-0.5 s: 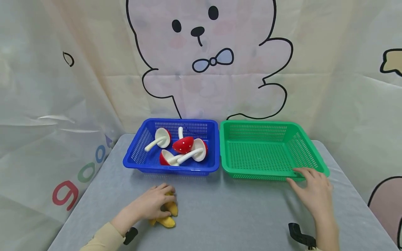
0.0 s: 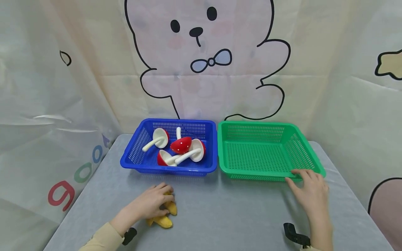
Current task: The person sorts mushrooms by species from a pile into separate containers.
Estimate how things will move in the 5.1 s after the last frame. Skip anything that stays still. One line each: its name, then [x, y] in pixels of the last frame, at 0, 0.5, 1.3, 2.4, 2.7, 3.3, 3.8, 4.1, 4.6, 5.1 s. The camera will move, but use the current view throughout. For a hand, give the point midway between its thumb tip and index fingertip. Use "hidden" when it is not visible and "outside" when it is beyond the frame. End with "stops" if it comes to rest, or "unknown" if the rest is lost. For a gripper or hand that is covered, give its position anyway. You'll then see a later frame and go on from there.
yellow toy mushroom: [170, 204] [182, 201] [219, 187] [246, 160] [246, 159] [244, 162] stops
left hand: [175, 210] [187, 206] [222, 191] [249, 163] [249, 162] [249, 162] [248, 166] [245, 169] [223, 180] [197, 194]

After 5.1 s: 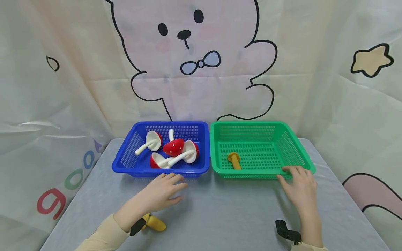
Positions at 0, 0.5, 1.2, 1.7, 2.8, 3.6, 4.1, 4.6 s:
yellow toy mushroom: [154, 222] [154, 222] [155, 227] [161, 218] [205, 188] [237, 168] [250, 160] [252, 156]
left hand: [188, 195] [171, 215] [161, 231] [165, 222] [208, 190] [240, 170] [252, 163] [255, 160]

